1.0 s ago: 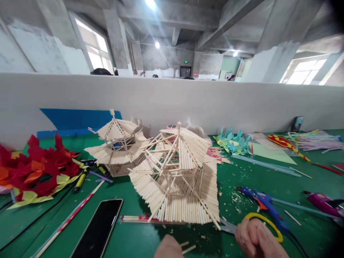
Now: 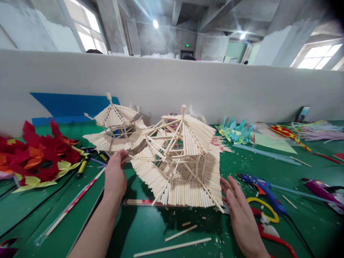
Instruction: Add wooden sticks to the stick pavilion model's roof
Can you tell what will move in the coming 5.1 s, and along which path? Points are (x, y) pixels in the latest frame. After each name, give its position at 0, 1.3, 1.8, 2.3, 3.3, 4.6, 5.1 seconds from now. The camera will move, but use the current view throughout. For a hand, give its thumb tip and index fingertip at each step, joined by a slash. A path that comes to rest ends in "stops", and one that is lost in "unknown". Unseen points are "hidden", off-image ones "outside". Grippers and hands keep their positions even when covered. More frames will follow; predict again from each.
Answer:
short wooden stick: (181, 233) (181, 233) (181, 233) (181, 233) (181, 233) (181, 233) (190, 212)
left hand: (120, 151)/(123, 149) (125, 177)/(136, 179) unknown
right hand: (229, 190)/(228, 177) (220, 163)/(216, 155) (218, 159)/(214, 153) (242, 161)/(240, 156) (236, 179)/(229, 167) (233, 224)/(229, 212) unknown

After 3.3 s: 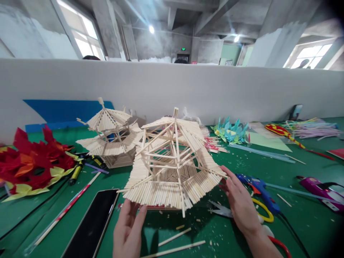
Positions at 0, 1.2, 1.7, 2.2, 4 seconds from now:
large wooden stick pavilion with unfinished roof: (173, 163) (165, 160) stops
short wooden stick: (175, 237) (175, 237) (179, 211) (186, 171) (173, 147)
left hand: (144, 203)/(135, 189) (165, 233)/(171, 242) unknown
right hand: (227, 179)/(222, 167) (225, 226)/(221, 213) unknown

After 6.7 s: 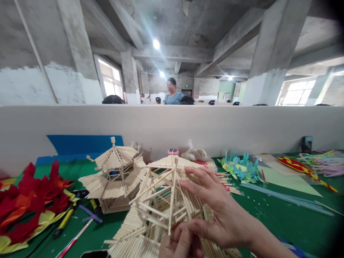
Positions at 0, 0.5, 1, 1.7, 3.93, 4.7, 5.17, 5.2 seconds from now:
short wooden stick: (185, 201) (185, 202) (185, 202) (187, 206) outside outside outside outside
right hand: (189, 229)/(179, 186) (189, 228)/(179, 184) (196, 219)/(184, 185) (202, 211)/(183, 191) outside outside outside outside

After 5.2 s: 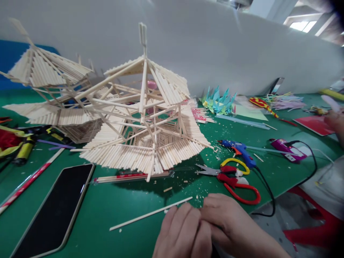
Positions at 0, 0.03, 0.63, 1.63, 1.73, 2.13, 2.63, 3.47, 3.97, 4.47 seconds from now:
red and yellow scissors: (228, 177) (228, 177) (227, 177) (231, 207) (229, 207) (221, 210) (219, 211) (217, 212) (220, 214) (220, 214)
short wooden stick: (189, 194) (188, 194) (186, 196) (177, 198) (177, 194) (179, 194) (181, 193) (181, 194) stops
right hand: (198, 222)/(201, 230) (198, 222)/(201, 230) (236, 171)/(229, 165) (246, 225)/(229, 199) (241, 228)/(224, 201) (227, 236)/(209, 208) (228, 237)/(210, 222) (223, 236)/(206, 219) stops

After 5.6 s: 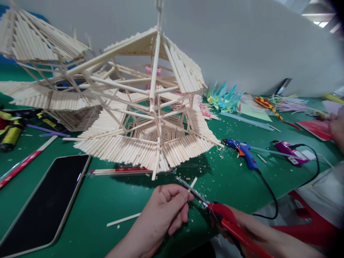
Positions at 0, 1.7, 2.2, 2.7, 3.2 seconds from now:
red and yellow scissors: (221, 214) (223, 225) (225, 221) (235, 221) (232, 220)
short wooden stick: (187, 196) (196, 204) (200, 200) (204, 196) (204, 195)
left hand: (191, 190)/(197, 202) (201, 210)/(207, 221) unknown
right hand: (243, 240)/(210, 210) (227, 233)/(215, 217) (230, 221)/(220, 210) (235, 212)/(219, 230) (219, 207)/(212, 228)

